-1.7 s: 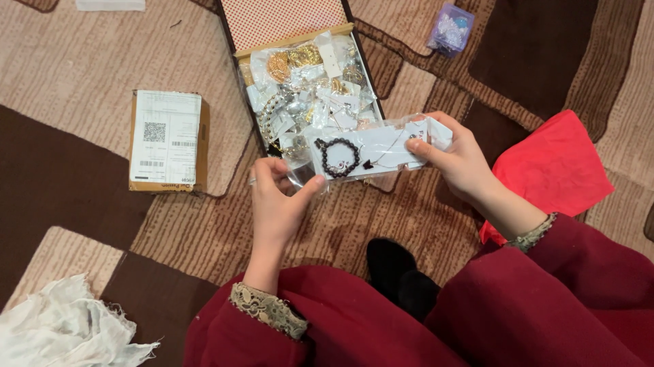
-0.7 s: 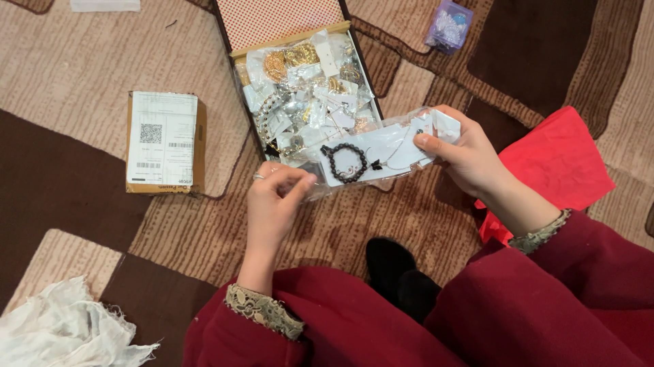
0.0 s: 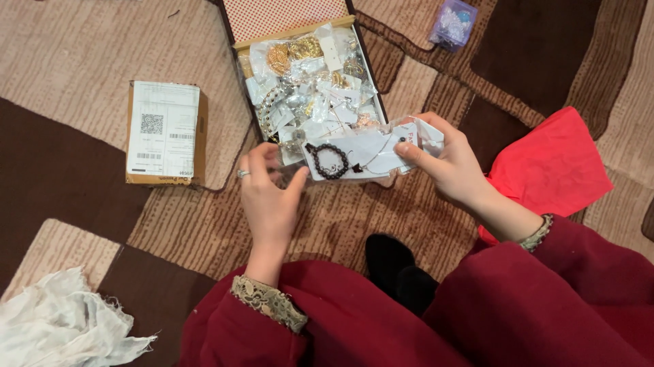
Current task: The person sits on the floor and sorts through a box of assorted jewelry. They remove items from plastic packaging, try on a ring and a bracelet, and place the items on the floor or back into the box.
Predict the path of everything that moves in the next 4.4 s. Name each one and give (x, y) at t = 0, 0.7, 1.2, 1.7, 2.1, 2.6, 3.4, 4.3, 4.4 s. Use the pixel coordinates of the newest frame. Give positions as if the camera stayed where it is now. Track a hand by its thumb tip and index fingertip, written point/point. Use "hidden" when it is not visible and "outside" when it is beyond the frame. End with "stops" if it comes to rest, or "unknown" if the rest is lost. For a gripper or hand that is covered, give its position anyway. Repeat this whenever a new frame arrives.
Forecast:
plastic packet with white necklace card: (366, 153) (369, 152) (381, 144) (388, 152) (387, 156) (380, 156) (387, 143) (432, 132) (437, 136)
black bead bracelet: (330, 161) (331, 160) (348, 160) (360, 170) (358, 173) (347, 174) (344, 163) (321, 166) (345, 164)
left hand: (303, 170)/(273, 149) (306, 173)/(300, 166) (319, 179)/(323, 168) (320, 213)/(350, 171) (323, 208)/(354, 177) (334, 198)/(330, 191) (338, 186)/(333, 176) (297, 152)/(327, 164) (323, 157)/(350, 151)
right hand: (397, 145)/(398, 127) (397, 142)/(400, 127) (411, 129)/(418, 113) (418, 136)/(418, 118) (411, 136)/(410, 123) (406, 138)/(405, 125) (417, 128)/(416, 114) (453, 123)/(458, 94) (394, 152)/(370, 142)

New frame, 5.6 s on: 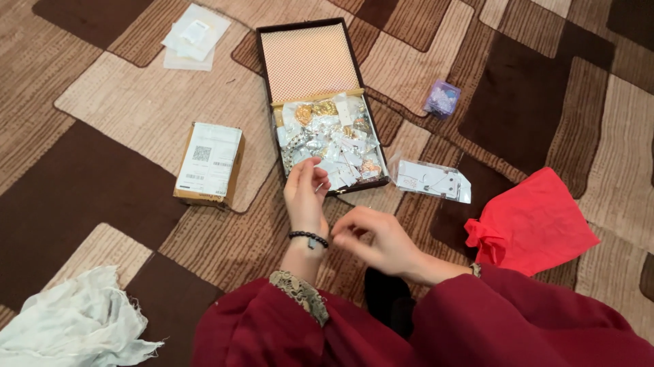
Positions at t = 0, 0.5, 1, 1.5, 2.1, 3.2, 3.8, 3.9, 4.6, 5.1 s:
left hand: (309, 162)/(319, 160) (317, 165)/(327, 165) (324, 172)/(328, 164) (336, 167)/(317, 129) (343, 177)/(351, 154) (304, 167)/(309, 161) (304, 161)/(309, 154) (310, 162)/(314, 155) (342, 181)/(344, 182) (321, 169)/(326, 161)
right hand: (334, 240)/(330, 230) (331, 230)/(327, 234) (346, 212)/(346, 222) (336, 237)/(338, 232) (318, 238)/(321, 237) (329, 228)/(324, 229) (324, 243)/(321, 240) (324, 243)/(322, 240) (320, 257)/(325, 250) (328, 246)/(330, 242)

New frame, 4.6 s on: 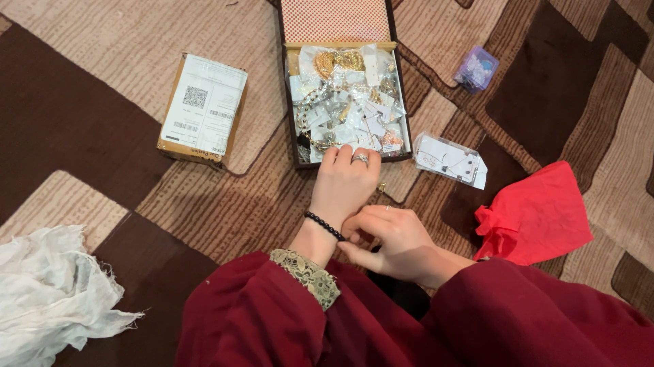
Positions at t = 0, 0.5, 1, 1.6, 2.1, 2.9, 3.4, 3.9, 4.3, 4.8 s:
plastic packet with white necklace card: (450, 161) (450, 161) (450, 161) (450, 161) (444, 159) (472, 137) (409, 138) (401, 132) (400, 129) (410, 137)
black bead bracelet: (325, 226) (319, 220) (315, 216) (304, 217) (311, 236) (344, 238) (314, 240) stops
left hand: (366, 155)/(366, 157) (345, 139)/(352, 129) (330, 135)/(340, 130) (335, 140)/(344, 132) (369, 203)/(366, 198) (408, 177)/(411, 170) (374, 177)/(373, 169) (372, 171)/(371, 166) (381, 178)/(372, 172) (389, 183)/(379, 171)
right hand: (340, 244)/(346, 237) (349, 231)/(352, 228) (344, 227)/(336, 221) (359, 240)/(355, 250) (467, 180)/(475, 149) (460, 170)/(464, 157) (414, 191)/(408, 176) (410, 182)/(407, 186) (411, 180)/(411, 176) (405, 179)/(405, 171)

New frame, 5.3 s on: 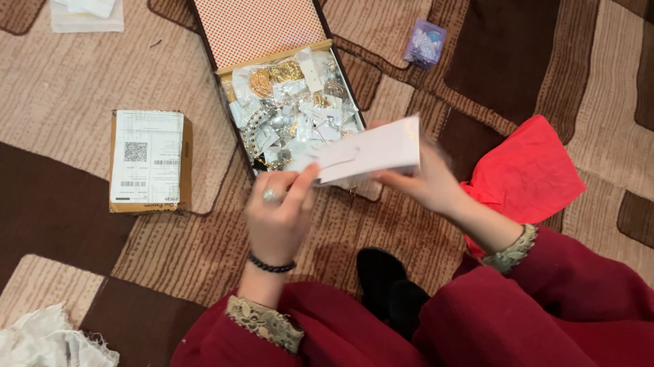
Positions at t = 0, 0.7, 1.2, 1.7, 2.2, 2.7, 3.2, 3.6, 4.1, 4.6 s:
plastic packet with white necklace card: (358, 155) (364, 164) (376, 210) (390, 170) (402, 138) stops
black bead bracelet: (271, 266) (279, 267) (299, 276) (273, 254) (266, 243) (262, 245) (255, 254) (254, 253) (259, 254) (274, 256)
small clear plastic bag with sticker: hidden hidden hidden hidden (297, 109) (302, 153) (326, 173) (316, 168) (325, 177) (347, 182)
left hand: (306, 177)/(314, 166) (346, 198)/(351, 190) (370, 205)/(364, 204) (263, 164)/(280, 164) (265, 158)/(274, 156) (294, 159)/(285, 142) (313, 178)/(308, 171) (300, 173)/(296, 174) (314, 179)/(311, 177) (337, 190)/(331, 189)
right hand: (365, 173)/(374, 136) (406, 153)/(407, 142) (380, 214)/(374, 187) (413, 117)/(416, 114) (303, 98)/(302, 88) (327, 139)/(309, 141) (343, 159)/(328, 144) (329, 148)/(329, 141) (340, 168)/(340, 163) (362, 183)/(371, 178)

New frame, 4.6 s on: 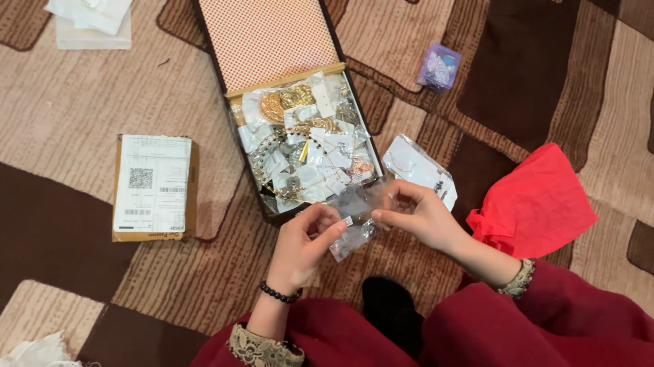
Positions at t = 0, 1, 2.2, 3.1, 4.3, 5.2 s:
black bead bracelet: (280, 294) (306, 293) (290, 294) (287, 296) (286, 297) (283, 303)
small clear plastic bag with sticker: (357, 216) (367, 229) (354, 245) (355, 242) (356, 260) (338, 238)
gold and black beaded hoops: (286, 165) (286, 165) (290, 168) (395, 120) stops
left hand: (346, 225)/(340, 222) (360, 225)/(381, 212) (334, 248)/(340, 248) (334, 247)/(343, 239) (335, 260)/(344, 255) (330, 250)/(333, 234)
right hand: (372, 218)/(382, 212) (403, 240)/(382, 233) (309, 199)/(313, 189) (407, 154)/(413, 137) (379, 149)/(376, 141) (383, 240)/(374, 224)

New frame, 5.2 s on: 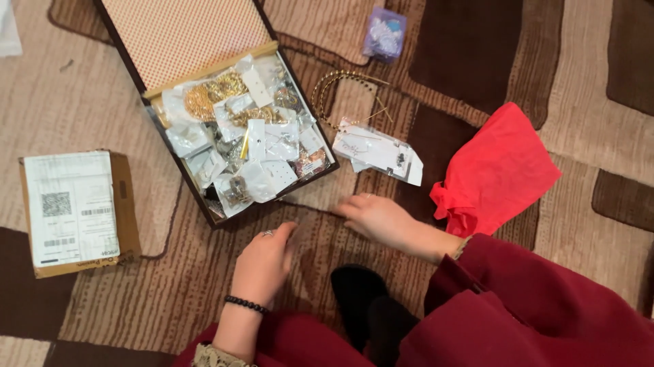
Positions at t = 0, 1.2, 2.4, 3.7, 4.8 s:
black bead bracelet: (247, 305) (236, 307) (191, 295) (193, 289) (195, 285)
small clear plastic bag with sticker: (301, 228) (276, 224) (269, 229) stops
small gold jewelry piece: hidden (239, 211) (163, 205) (175, 197) (179, 193)
narrow white earring card: (256, 86) (256, 86) (256, 86) (266, 85) (268, 154)
small clear packet of metal earrings: (277, 75) (277, 75) (277, 75) hidden (308, 46)
left hand: (291, 243)/(294, 226) (240, 216)/(243, 215) (163, 214)/(176, 215) (173, 207)/(180, 206) (175, 205)/(182, 204)
right hand: (347, 224)/(336, 209) (285, 212)/(278, 209) (203, 155)/(166, 130) (270, 87)/(270, 81) (310, 36)/(301, 27)

